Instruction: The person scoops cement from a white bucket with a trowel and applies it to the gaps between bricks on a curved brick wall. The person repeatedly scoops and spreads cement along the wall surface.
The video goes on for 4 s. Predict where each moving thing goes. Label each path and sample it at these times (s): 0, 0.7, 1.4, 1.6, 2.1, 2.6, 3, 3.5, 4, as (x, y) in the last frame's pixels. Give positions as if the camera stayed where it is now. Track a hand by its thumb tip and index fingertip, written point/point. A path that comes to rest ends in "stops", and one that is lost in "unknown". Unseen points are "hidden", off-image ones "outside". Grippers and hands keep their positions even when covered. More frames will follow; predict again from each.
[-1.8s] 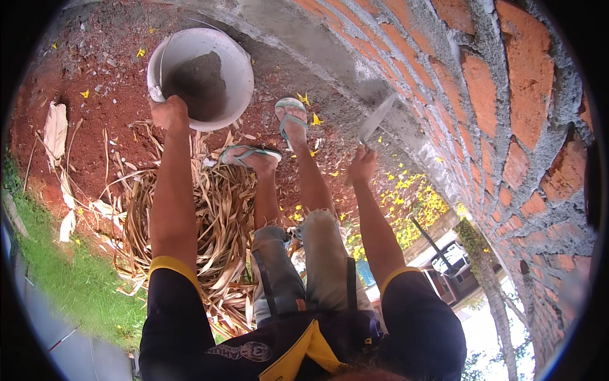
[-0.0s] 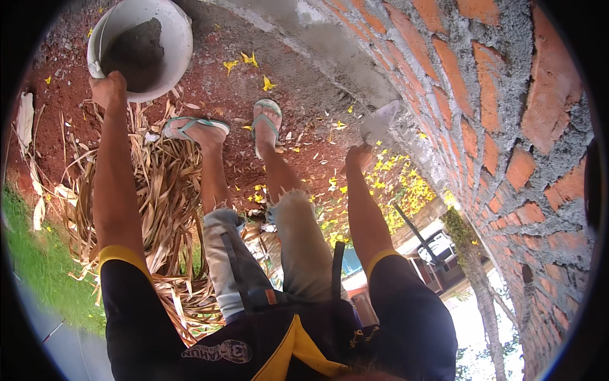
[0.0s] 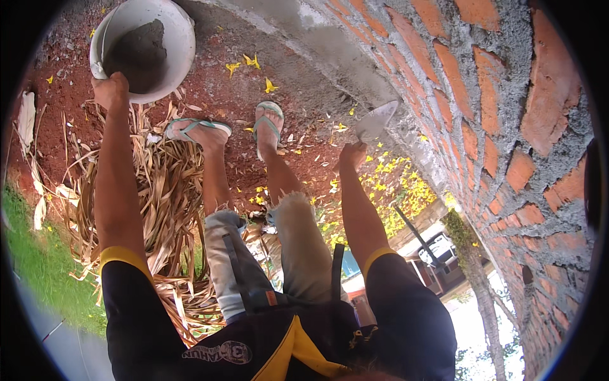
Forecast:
white plastic bucket: (143, 50) (136, 95) (96, 256) (81, 282) (39, 214) (66, 192) (57, 237) (66, 213) hidden
metal trowel with wooden handle: (374, 124) (336, 91) (348, 129) (391, 130) (345, 91) (373, 104) hidden hidden hidden
left hand: (113, 73)/(101, 76) (119, 140)/(113, 137) (137, 299)/(134, 292) (125, 316)/(120, 306) (61, 258)/(63, 243) (90, 232)/(94, 220) (82, 261)/(86, 250) (84, 238)/(87, 230) unknown
right hand: (354, 145)/(360, 145) (302, 105)/(314, 106) (354, 161)/(359, 165) (394, 156)/(397, 160) (354, 142)/(358, 124) (383, 103)/(397, 94) unknown

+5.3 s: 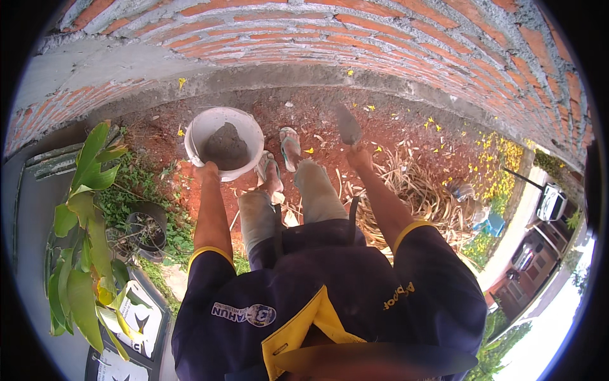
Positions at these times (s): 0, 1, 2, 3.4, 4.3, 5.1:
white plastic bucket: (225, 143) (237, 122) (353, 115) (356, 117) (339, 112) (314, 113)
metal trowel with wooden handle: (348, 129) (392, 96) (413, 100) (380, 104) (383, 100) (346, 96)
left hand: (208, 166)/(203, 165) (219, 133)/(219, 135) (351, 123)/(350, 123) (360, 119)/(359, 114) (333, 114)/(331, 108) (298, 109)/(296, 105)
right hand: (349, 153)/(356, 147) (393, 120)/(395, 115) (411, 110)/(408, 114) (389, 122)/(392, 121) (387, 124)/(390, 120) (360, 117)/(362, 115)

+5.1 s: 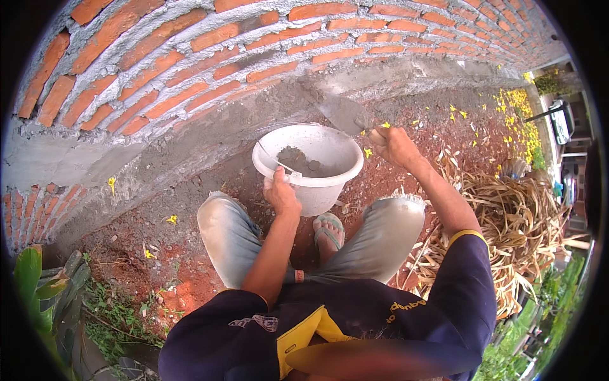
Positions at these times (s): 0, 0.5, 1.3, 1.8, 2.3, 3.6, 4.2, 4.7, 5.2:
white plastic bucket: (308, 164) (290, 170) (269, 178) (259, 185) (251, 192) (200, 204) (199, 203) (183, 218) (166, 227)
metal trowel with wooden handle: (346, 115) (330, 133) (308, 131) (305, 133) (303, 120) (269, 143) (247, 143) (212, 175) (199, 173)
left hand: (281, 167)/(277, 164) (260, 181)/(259, 179) (244, 186)/(243, 183) (234, 186)/(235, 186) (214, 189)/(217, 188) (192, 226)/(195, 225) (177, 214)/(168, 213) (166, 231)/(154, 231) (154, 243)/(142, 245)
right hand: (383, 137)/(384, 133) (371, 149)/(370, 142) (347, 152)/(349, 146) (331, 156)/(337, 154) (325, 166)/(329, 153) (298, 179)/(298, 150) (266, 183)/(270, 157) (246, 202)/(242, 177) (236, 200)/(233, 172)

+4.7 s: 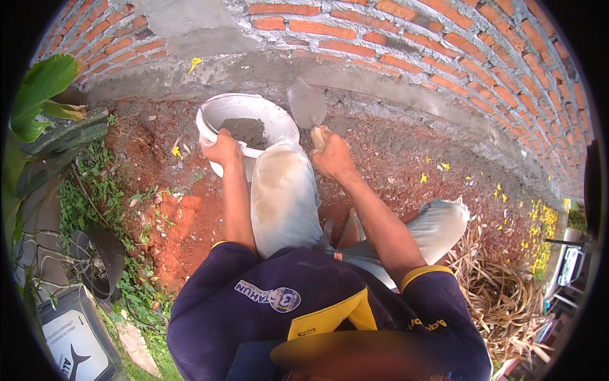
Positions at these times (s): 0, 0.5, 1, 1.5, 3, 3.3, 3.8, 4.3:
white plastic bucket: (247, 131) (224, 130) (221, 130) (223, 130) (214, 137) (200, 179) (199, 186) (200, 185)
metal trowel with wooden handle: (308, 108) (300, 98) (330, 100) (294, 90) (235, 53) (259, 50) (260, 58) (251, 34)
left hand: (224, 132)/(209, 126) (202, 136)/(187, 132) (196, 134)/(184, 133) (199, 134)/(186, 134) (188, 151)/(182, 152) (184, 209)/(179, 206) (177, 213)/(173, 215) (178, 213)/(175, 214)
right hand: (324, 148)/(331, 127) (320, 140)/(329, 117) (329, 139)/(336, 117) (308, 135)/(310, 118) (297, 87)/(289, 68) (305, 71)/(299, 56) (301, 77)/(297, 61) (300, 70)/(297, 59)

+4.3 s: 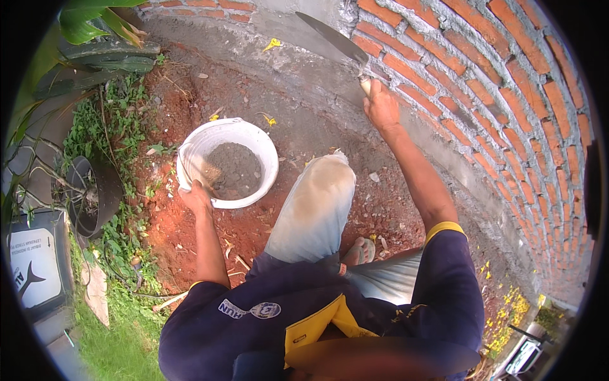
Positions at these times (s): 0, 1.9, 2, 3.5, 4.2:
metal trowel with wooden handle: (341, 44) (301, 48) (301, 42) (292, 44) (350, 81)
right hand: (371, 98)/(372, 87) (335, 86)/(337, 82) (332, 83)/(335, 79) (324, 79)/(321, 73) (382, 121)/(378, 111)

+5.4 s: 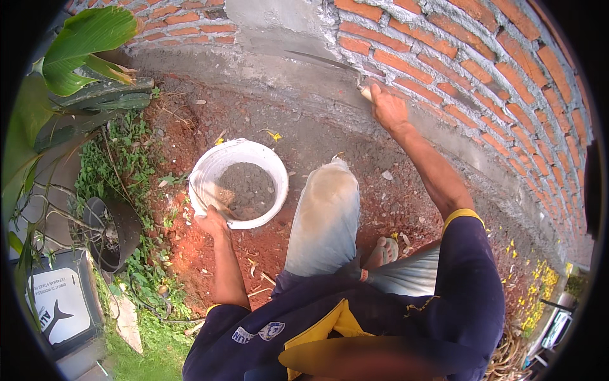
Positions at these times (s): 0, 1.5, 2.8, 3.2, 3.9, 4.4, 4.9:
white plastic bucket: (239, 184) (238, 183) (229, 186) (231, 185) (244, 181) (208, 146) (207, 115)
metal trowel with wooden handle: (333, 64) (354, 103) (449, 129) (451, 126) (383, 97) (256, 71) (229, 67)
left hand: (210, 205)/(206, 206) (209, 206)/(205, 209) (202, 205)/(198, 207) (204, 205)/(200, 205) (220, 202)/(212, 199) (187, 153)/(172, 154) (185, 107)/(175, 120)
right hand: (377, 95)/(375, 90) (398, 123)/(394, 117) (473, 161)/(472, 155) (476, 163)/(476, 157) (421, 138)/(415, 114) (286, 84)/(283, 68) (252, 70)/(246, 66)

